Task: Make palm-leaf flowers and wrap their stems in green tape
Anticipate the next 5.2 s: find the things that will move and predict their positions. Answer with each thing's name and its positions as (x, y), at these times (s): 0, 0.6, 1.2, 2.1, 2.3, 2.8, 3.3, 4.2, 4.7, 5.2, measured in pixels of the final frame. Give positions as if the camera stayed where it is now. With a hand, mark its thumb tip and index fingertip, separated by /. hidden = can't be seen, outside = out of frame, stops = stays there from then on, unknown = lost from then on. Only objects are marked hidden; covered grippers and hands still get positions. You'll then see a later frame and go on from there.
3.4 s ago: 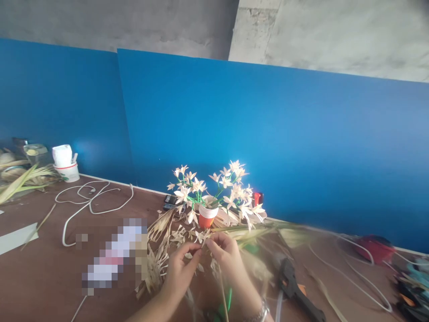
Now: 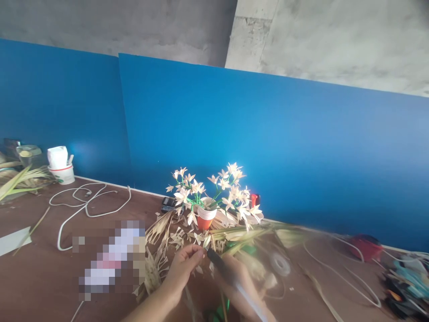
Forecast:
black hot glue gun: (224, 268) (255, 279) (285, 280) stops
left hand: (205, 249)/(205, 257) (204, 248)/(203, 256) (201, 243)/(199, 249) (201, 246)/(199, 254) (202, 247)/(199, 255) (203, 249)/(200, 257) (204, 250)/(200, 257) (202, 246)/(201, 251) (201, 251)/(202, 252) (204, 254)/(203, 248)
right hand: (216, 271)/(219, 279) (268, 296)/(258, 281) (235, 269)/(225, 270) (208, 247)/(205, 247) (209, 246)/(206, 247) (211, 245)/(208, 247) (212, 246)/(209, 247) (205, 244)/(207, 251) (210, 244)/(212, 256) (213, 248)/(213, 257)

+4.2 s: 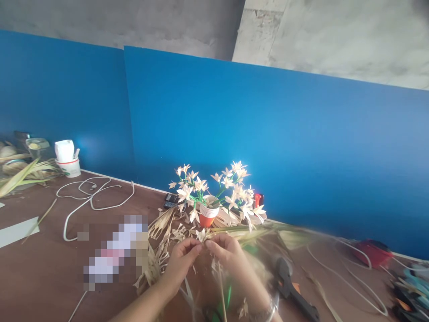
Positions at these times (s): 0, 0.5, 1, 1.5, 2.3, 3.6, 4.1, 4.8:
small cream palm-leaf flower: (202, 236) (204, 239) (207, 242) (206, 242) (206, 245) stops
left hand: (204, 244)/(202, 249) (202, 248)/(204, 249) (205, 251)/(204, 246) (202, 250)/(204, 244) (206, 252)/(203, 253) (211, 254)/(204, 257) stops
right hand: (207, 242)/(208, 249) (212, 242)/(213, 254) (214, 246)/(214, 255) (213, 246)/(214, 256) (212, 249)/(210, 258) stops

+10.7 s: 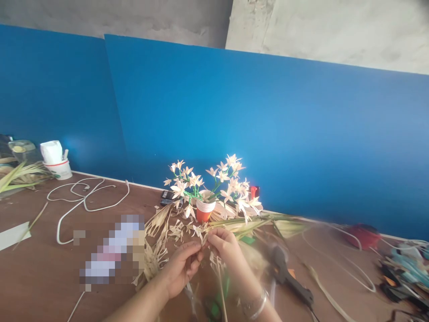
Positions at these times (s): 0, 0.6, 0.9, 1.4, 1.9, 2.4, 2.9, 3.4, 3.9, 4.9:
small cream palm-leaf flower: (201, 235) (200, 236) (199, 236) (207, 254) (208, 254) (202, 236) (203, 239) (205, 243) (206, 245) (209, 248)
left hand: (202, 244)/(201, 249) (199, 243)/(195, 247) (198, 244)/(192, 249) (204, 256)/(202, 258) (205, 259)/(202, 261) (203, 243)/(203, 245) (203, 248)/(204, 252) (204, 250)/(205, 251) (205, 252)/(206, 250) (210, 251)/(207, 258)
right hand: (208, 237)/(208, 242) (207, 240)/(208, 244) (206, 243)/(207, 247) (207, 240)/(206, 244) (205, 242)/(205, 247) (208, 238)/(209, 246) (209, 243)/(209, 249) (208, 235)/(210, 250) (211, 248)/(211, 252) (209, 234)/(207, 244)

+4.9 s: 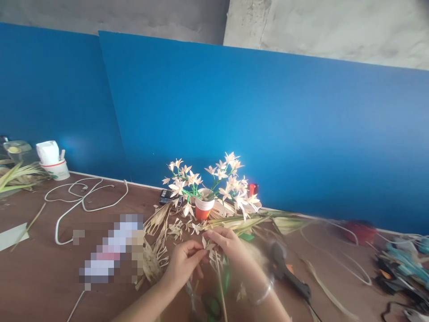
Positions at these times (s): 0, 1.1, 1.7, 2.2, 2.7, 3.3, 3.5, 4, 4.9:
small cream palm-leaf flower: (208, 245) (209, 248) (206, 241) (207, 244) (202, 236) (201, 234) stops
black hot glue gun: (280, 265) (280, 265) (280, 265) (280, 265) (278, 262) (241, 262) (224, 262) (213, 259) (214, 260)
left hand: (209, 249)/(206, 255) (209, 252)/(207, 259) (205, 246)/(204, 253) (209, 249)/(207, 254) (206, 244)/(204, 247) stops
right hand: (208, 231)/(206, 241) (210, 245)/(211, 246) (212, 225)/(208, 238) (207, 238)/(209, 240) (283, 261)/(279, 257) unknown

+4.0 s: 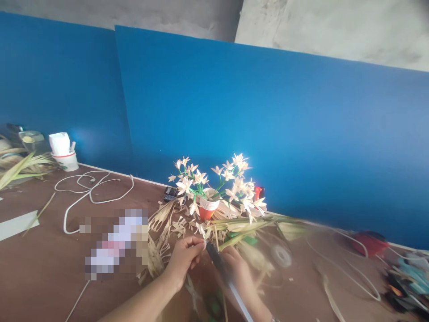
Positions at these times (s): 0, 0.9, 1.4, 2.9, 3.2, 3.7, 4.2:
small cream palm-leaf flower: (202, 232) (203, 231) (203, 232) (203, 232) (203, 232) (204, 232) (219, 261)
black hot glue gun: (218, 260) (218, 261) (219, 262) (218, 263) (218, 263) (219, 263) (228, 250)
left hand: (207, 243)/(205, 247) (208, 243)/(205, 247) (207, 243)/(205, 248) (208, 243)/(204, 247) (208, 244)/(204, 248) (208, 243)/(204, 248) (220, 272)/(216, 271)
right hand: (217, 269)/(217, 273) (219, 269)/(217, 272) (219, 270)/(217, 273) (221, 269)/(217, 275) (220, 271)/(218, 277) (221, 271)/(220, 278) (234, 260)/(231, 257)

